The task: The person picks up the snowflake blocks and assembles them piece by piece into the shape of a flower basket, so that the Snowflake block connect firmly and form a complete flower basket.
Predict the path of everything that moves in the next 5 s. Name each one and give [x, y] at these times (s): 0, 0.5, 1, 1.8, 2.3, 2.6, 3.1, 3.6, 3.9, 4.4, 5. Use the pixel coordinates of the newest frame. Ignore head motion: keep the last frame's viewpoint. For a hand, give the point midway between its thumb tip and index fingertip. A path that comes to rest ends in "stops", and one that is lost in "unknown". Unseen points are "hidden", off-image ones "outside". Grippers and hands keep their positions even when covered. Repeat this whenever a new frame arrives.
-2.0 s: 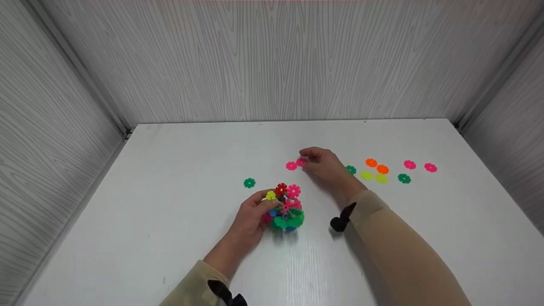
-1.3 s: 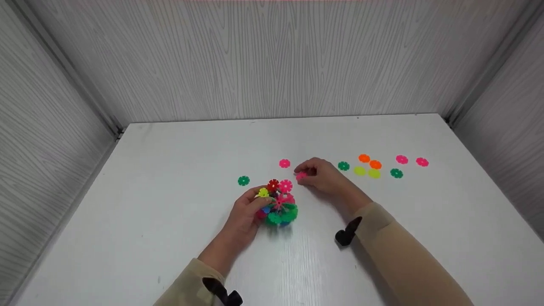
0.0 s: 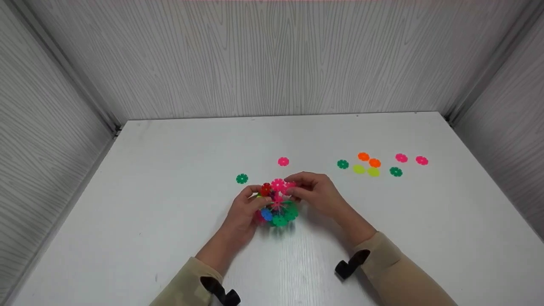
pink snowflake block: [289, 187] [287, 188] [283, 192] [284, 186] [283, 186] [284, 186] [283, 185] [282, 184] [281, 182] [283, 177] [281, 176]
pink snowflake block: [283, 162] [283, 162] [283, 162] [283, 162] [283, 162] [283, 163] [288, 175] [298, 185] [294, 189] [292, 185] [294, 183]
right hand: [282, 183] [283, 183] [281, 187] [294, 161] [279, 154] [279, 158] [281, 171] [291, 180] [290, 184] [289, 180] [290, 178]

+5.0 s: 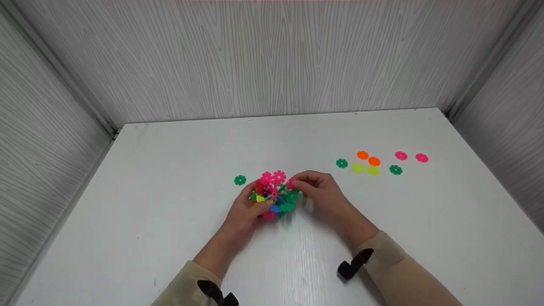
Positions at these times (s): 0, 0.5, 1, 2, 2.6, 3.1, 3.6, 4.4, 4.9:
multicolored snowflake block basket: [275, 196] [274, 197] [276, 197] [274, 197] [276, 196] [282, 200] [281, 200] [275, 185] [270, 166]
pink snowflake block: [279, 177] [281, 177] [283, 178] [281, 179] [284, 177] [293, 183] [291, 184] [286, 170] [281, 154]
pink snowflake block: [292, 184] [293, 183] [291, 184] [290, 184] [291, 185] [297, 191] [297, 192] [290, 178] [285, 160]
left hand: [266, 186] [267, 187] [269, 188] [267, 188] [267, 187] [255, 183] [260, 194] [258, 175] [254, 156]
right hand: [288, 178] [291, 175] [290, 176] [288, 179] [290, 178] [296, 182] [292, 188] [284, 174] [280, 155]

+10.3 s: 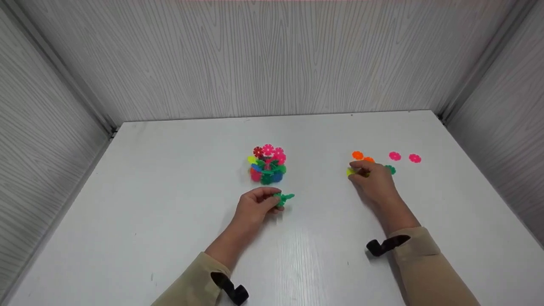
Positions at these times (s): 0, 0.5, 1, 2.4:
yellow snowflake block: [350, 172] [351, 175] [311, 187] [298, 195]
right hand: [347, 167] [344, 169] [306, 181] [294, 188]

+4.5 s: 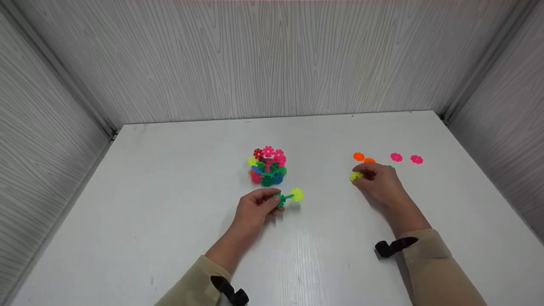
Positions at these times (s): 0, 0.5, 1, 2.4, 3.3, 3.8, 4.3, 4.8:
green snowflake block: [280, 201] [279, 201] [279, 199] [283, 206] [277, 219] stops
green snowflake block: [288, 196] [287, 197] [287, 196] [288, 198] [282, 209] stops
yellow snowflake block: [297, 195] [297, 196] [296, 193] [293, 192] [289, 201] stops
yellow snowflake block: [355, 176] [331, 183] [307, 192] [304, 190] [298, 197] stops
right hand: [351, 172] [328, 177] [304, 187] [302, 185] [294, 193] [290, 199] [355, 157] [365, 158]

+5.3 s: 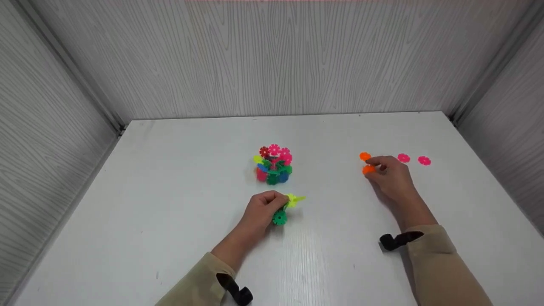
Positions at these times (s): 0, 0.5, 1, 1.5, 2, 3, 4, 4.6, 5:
green snowflake block: [279, 218] [280, 216] [278, 217] [278, 217] [279, 218] [278, 223] [283, 241] stops
green snowflake block: [284, 209] [284, 206] [283, 207] [283, 208] [284, 209] [283, 213] [284, 230] stops
yellow snowflake block: [291, 201] [290, 197] [288, 198] [289, 198] [290, 199] [289, 203] [283, 219] stops
yellow snowflake block: [299, 198] [299, 194] [299, 195] [299, 196] [300, 196] [298, 201] [289, 211] stops
orange snowflake block: [369, 170] [317, 194] [310, 191] [310, 192] [310, 192] [307, 198] [295, 203] stops
orange snowflake block: [365, 156] [365, 156] [365, 156] [365, 156] [365, 156] [365, 156] hidden [363, 157] [353, 168]
right hand: [363, 165] [313, 188] [305, 187] [304, 188] [305, 189] [303, 191] [342, 160] [360, 151] [345, 165]

